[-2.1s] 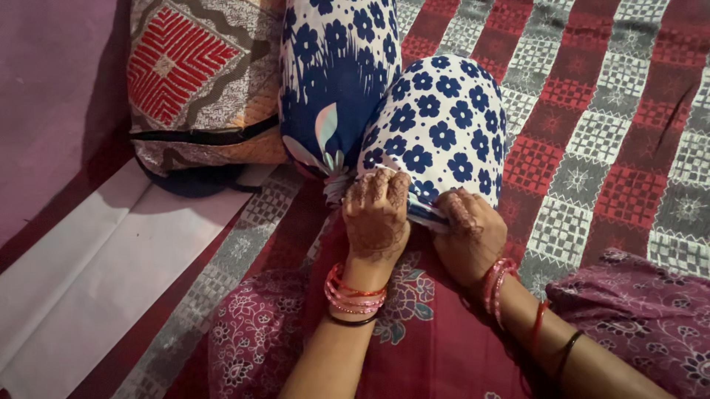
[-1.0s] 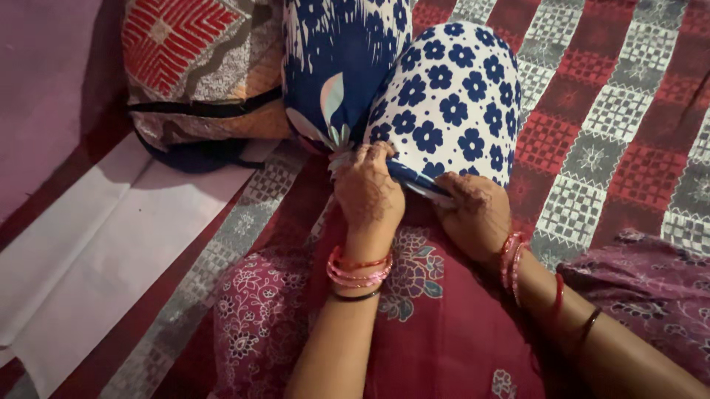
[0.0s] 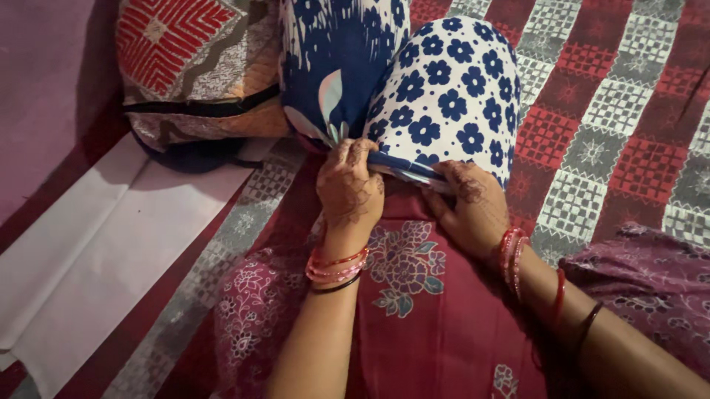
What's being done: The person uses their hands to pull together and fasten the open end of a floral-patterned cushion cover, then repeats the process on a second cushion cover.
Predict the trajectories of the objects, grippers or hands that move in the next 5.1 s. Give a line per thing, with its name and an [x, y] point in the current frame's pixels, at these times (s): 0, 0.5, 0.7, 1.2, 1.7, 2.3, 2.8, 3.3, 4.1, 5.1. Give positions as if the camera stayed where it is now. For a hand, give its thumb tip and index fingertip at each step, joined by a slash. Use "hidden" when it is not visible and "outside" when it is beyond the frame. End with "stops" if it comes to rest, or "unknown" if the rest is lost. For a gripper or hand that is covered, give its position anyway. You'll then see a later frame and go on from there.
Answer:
left hand: [373, 172]/[373, 146] [374, 176]/[376, 157] [380, 174]/[373, 155] [377, 174]/[373, 161] [378, 182]/[374, 157] [379, 199]/[373, 179] [366, 189]/[375, 170] [369, 192]/[379, 170] [374, 201]/[376, 173] [376, 203]/[379, 181]
right hand: [427, 192]/[434, 173] [424, 194]/[436, 171] [424, 193]/[434, 172] [424, 194]/[435, 174] [404, 220]/[440, 185] [411, 215]/[440, 199] [418, 208]/[439, 205] [430, 199]/[438, 190] [436, 200]/[445, 177] [424, 200]/[441, 197]

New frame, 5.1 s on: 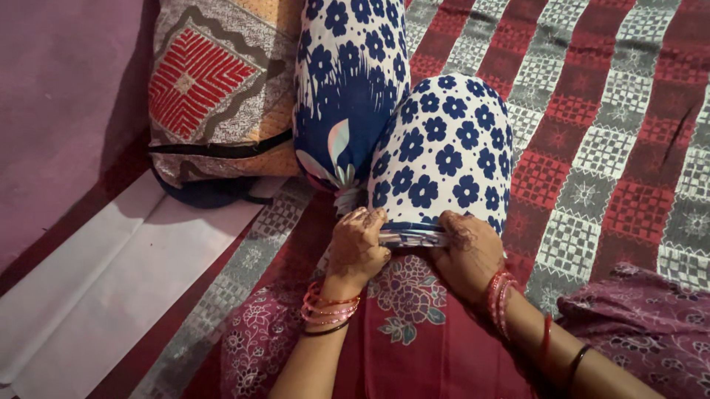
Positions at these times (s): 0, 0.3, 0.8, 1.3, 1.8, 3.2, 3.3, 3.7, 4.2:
maroon cushion with flower print: [422, 324] [423, 326] [428, 338] [430, 337] [427, 336] [427, 336] [427, 336] [428, 337] [429, 330]
left hand: [381, 240]/[383, 220] [376, 234]/[385, 219] [375, 231]/[384, 217] [379, 237]/[393, 207] [378, 235]/[384, 219] [379, 234]/[383, 219] [379, 233]/[382, 218] [378, 236]/[383, 219] [377, 235]/[384, 213]
right hand: [426, 239]/[442, 237] [421, 248]/[438, 242] [418, 251]/[437, 249] [447, 233]/[436, 228] [430, 235]/[435, 230] [432, 244]/[435, 227] [431, 243]/[434, 227] [430, 244]/[435, 234] [421, 255]/[434, 244]

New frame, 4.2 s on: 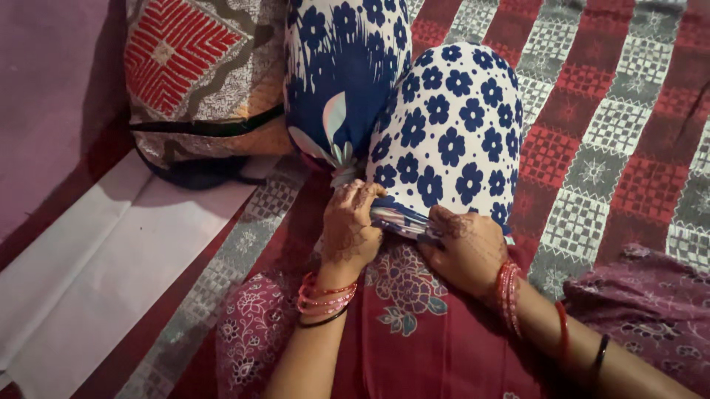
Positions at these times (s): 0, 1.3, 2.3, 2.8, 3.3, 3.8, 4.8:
white cushion cover with blue flowers: [449, 137] [447, 138] [448, 144] [449, 140] [474, 98] [463, 127] [474, 126]
maroon cushion with flower print: [427, 317] [422, 314] [422, 317] [421, 322] [430, 308] [420, 306] [454, 325]
left hand: [372, 218]/[379, 194] [370, 218]/[366, 195] [370, 220]/[352, 196] [371, 211]/[356, 191] [481, 164]/[478, 158] [429, 210]/[403, 170] [451, 201]/[437, 167]
right hand: [419, 239]/[433, 226] [420, 233]/[435, 222] [424, 236]/[437, 220] [431, 219]/[445, 211] [486, 200]/[470, 177] [474, 215]/[473, 200] [490, 199]/[514, 203]

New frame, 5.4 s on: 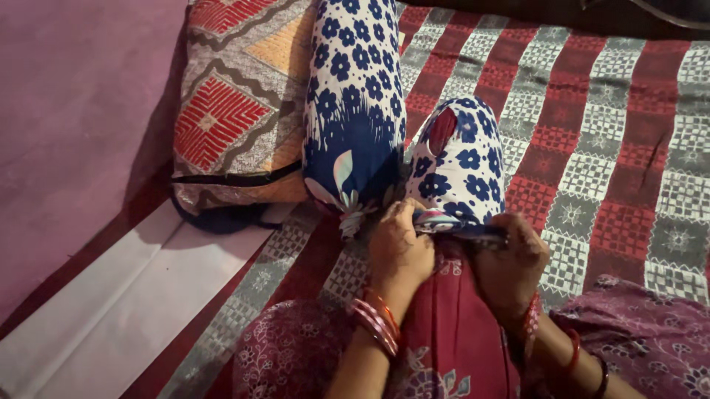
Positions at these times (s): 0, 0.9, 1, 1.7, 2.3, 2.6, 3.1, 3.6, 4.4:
white cushion cover with blue flowers: [457, 168] [462, 188] [462, 185] [458, 186] [455, 181] [452, 183] [450, 185] stops
maroon cushion with flower print: [453, 324] [443, 345] [441, 346] [442, 332] [441, 336] [440, 342] [439, 345] stops
left hand: [424, 232]/[421, 212] [421, 237]/[421, 226] [421, 241]/[425, 222] [429, 243]/[424, 233] [420, 239]/[414, 223] [409, 254]/[405, 230] [407, 253]/[402, 229] [403, 250]/[402, 235] [403, 248]/[401, 240]
right hand: [477, 232]/[492, 227] [474, 270]/[494, 269] [477, 265]/[490, 240] [470, 257]/[485, 248] [459, 251]/[477, 248] [454, 254]/[472, 246] [450, 254]/[471, 243] stops

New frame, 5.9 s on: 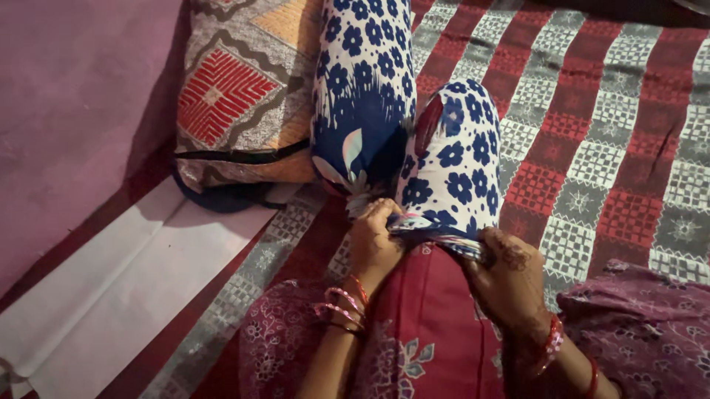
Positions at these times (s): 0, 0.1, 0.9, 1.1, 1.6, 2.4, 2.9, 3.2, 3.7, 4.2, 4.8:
white cushion cover with blue flowers: [451, 166] [450, 167] [445, 176] [446, 174] [443, 169] [437, 165] stops
maroon cushion with flower print: [430, 321] [428, 322] [423, 335] [421, 336] [420, 335] [417, 332] [416, 334] [416, 325] [432, 341] [427, 336] [425, 340]
left hand: [408, 224]/[399, 216] [409, 225]/[398, 215] [400, 243]/[405, 231] [396, 232]/[404, 229] [395, 225]/[394, 218] [384, 224]/[379, 219] [381, 224]/[378, 217] [381, 239]/[383, 214] [457, 249]/[454, 210] [442, 246]/[437, 218] [445, 246]/[441, 225]
right hand: [462, 254]/[477, 239] [465, 254]/[476, 241] [438, 253]/[462, 256] [439, 253]/[462, 254] [444, 244]/[460, 237] [446, 256]/[448, 231] [440, 251]/[447, 228] [445, 257]/[458, 233] [458, 249]/[471, 236] [459, 250]/[470, 234] [450, 248]/[462, 238]

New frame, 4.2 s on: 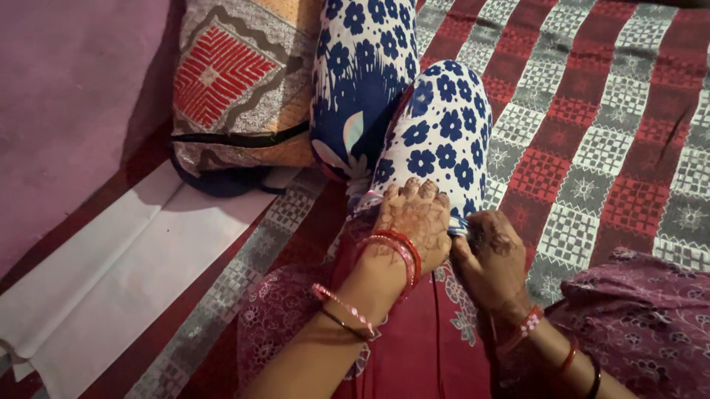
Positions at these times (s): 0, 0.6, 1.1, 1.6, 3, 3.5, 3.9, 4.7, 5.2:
left hand: [442, 233]/[437, 204] [445, 234]/[441, 211] [432, 225]/[450, 210] [425, 228]/[444, 201] [433, 239]/[435, 214] stops
right hand: [460, 237]/[471, 221] [450, 235]/[462, 225] [455, 226]/[459, 217] [442, 233]/[457, 218] [459, 230]/[453, 215] [484, 208]/[481, 210] [574, 205]/[567, 209] [486, 207]/[487, 211] [558, 206]/[569, 230]

